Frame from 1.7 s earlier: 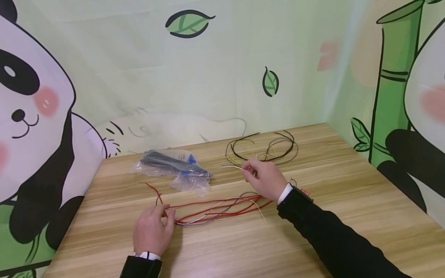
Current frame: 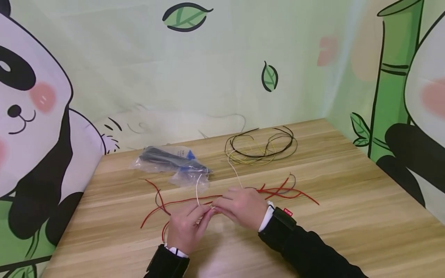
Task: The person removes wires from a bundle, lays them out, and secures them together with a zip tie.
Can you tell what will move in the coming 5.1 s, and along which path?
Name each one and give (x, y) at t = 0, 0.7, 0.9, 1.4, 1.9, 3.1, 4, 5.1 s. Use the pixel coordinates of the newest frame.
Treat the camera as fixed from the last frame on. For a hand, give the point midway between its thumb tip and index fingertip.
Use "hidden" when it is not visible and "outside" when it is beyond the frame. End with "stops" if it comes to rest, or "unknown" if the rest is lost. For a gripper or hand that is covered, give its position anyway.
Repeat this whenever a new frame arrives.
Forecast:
white wire: (216, 206) (214, 200) (212, 197) (212, 194) (209, 189) (206, 183) (203, 182) (218, 182)
left hand: (211, 204) (197, 206) (190, 205) (184, 205) (175, 203) (147, 198) (142, 196) (160, 200)
right hand: (212, 203) (222, 194) (227, 188) (233, 180) (245, 171) (273, 162) (278, 162) (294, 150)

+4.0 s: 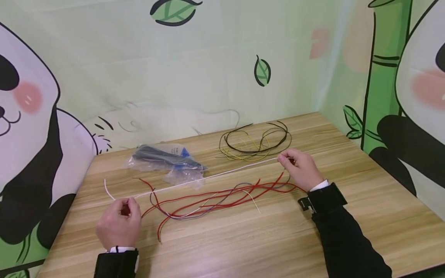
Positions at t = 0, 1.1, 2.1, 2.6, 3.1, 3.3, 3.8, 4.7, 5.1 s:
white wire: (197, 180) (212, 179) (216, 195) (217, 191) (221, 202) stops
left hand: (136, 196) (154, 199) (160, 202) (162, 200) stops
right hand: (272, 157) (288, 145) (286, 171) (282, 174) (282, 173) (279, 180) (286, 191) (287, 178) (283, 170)

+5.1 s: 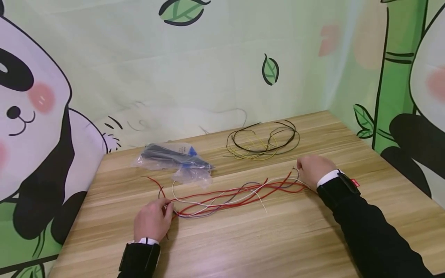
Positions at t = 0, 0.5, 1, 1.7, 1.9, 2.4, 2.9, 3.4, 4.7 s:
yellow wire: (248, 158) (248, 158) (248, 158) (248, 158) (248, 158) (251, 157) (254, 151) (251, 139) (242, 164)
left hand: (173, 199) (173, 198) (171, 199) (170, 198) (171, 198) (172, 198) (172, 198) (172, 198) (223, 173)
right hand: (292, 170) (268, 158) (248, 154) (246, 148) (246, 143) (254, 129) (257, 114) (260, 101) (234, 179)

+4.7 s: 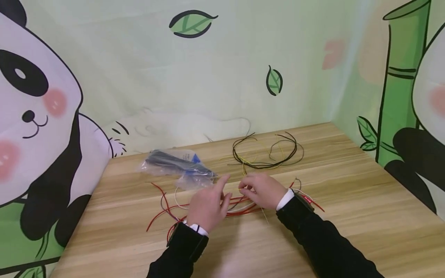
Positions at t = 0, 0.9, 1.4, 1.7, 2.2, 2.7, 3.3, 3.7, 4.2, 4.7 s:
yellow wire: (244, 171) (256, 178) (248, 174) (243, 173) (240, 171) (241, 171) (244, 169) (232, 170) (219, 190) (218, 203)
left hand: (226, 180) (214, 193) (191, 190) (179, 188) (168, 188) (171, 190) (162, 189) (137, 188) (113, 199) (117, 212)
right hand: (236, 186) (261, 171) (277, 164) (284, 160) (295, 155) (303, 151) (317, 148) (315, 150) (302, 170) (298, 183)

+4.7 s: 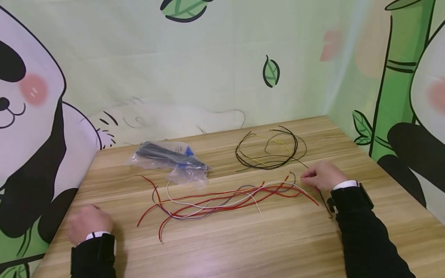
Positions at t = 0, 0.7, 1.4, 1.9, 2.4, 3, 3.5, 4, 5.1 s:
yellow wire: (212, 198) (215, 207) (214, 207) (216, 203) stops
thin black wire: (298, 161) (298, 161) (298, 161) (298, 161) (298, 161) (299, 163) (299, 160) (285, 157) (261, 186)
left hand: (106, 208) (114, 212) (122, 197) (120, 192) (172, 185) (197, 195) (197, 196) (196, 196) (223, 195)
right hand: (293, 177) (290, 182) (291, 176) (303, 160) (303, 163) (299, 169) (296, 159) (280, 157) (244, 180)

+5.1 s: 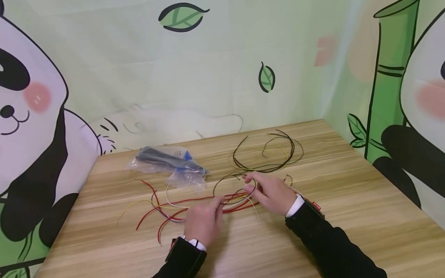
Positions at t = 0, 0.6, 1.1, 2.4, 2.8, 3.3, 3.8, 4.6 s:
thin black wire: (254, 185) (232, 189) (232, 183) (231, 182) (224, 181) (224, 181) (223, 186) (222, 196)
left hand: (221, 197) (208, 187) (207, 189) (199, 193) (193, 193) (189, 191) unknown
right hand: (241, 182) (251, 176) (256, 171) (285, 152) (296, 150) (304, 148) (312, 148) (221, 195)

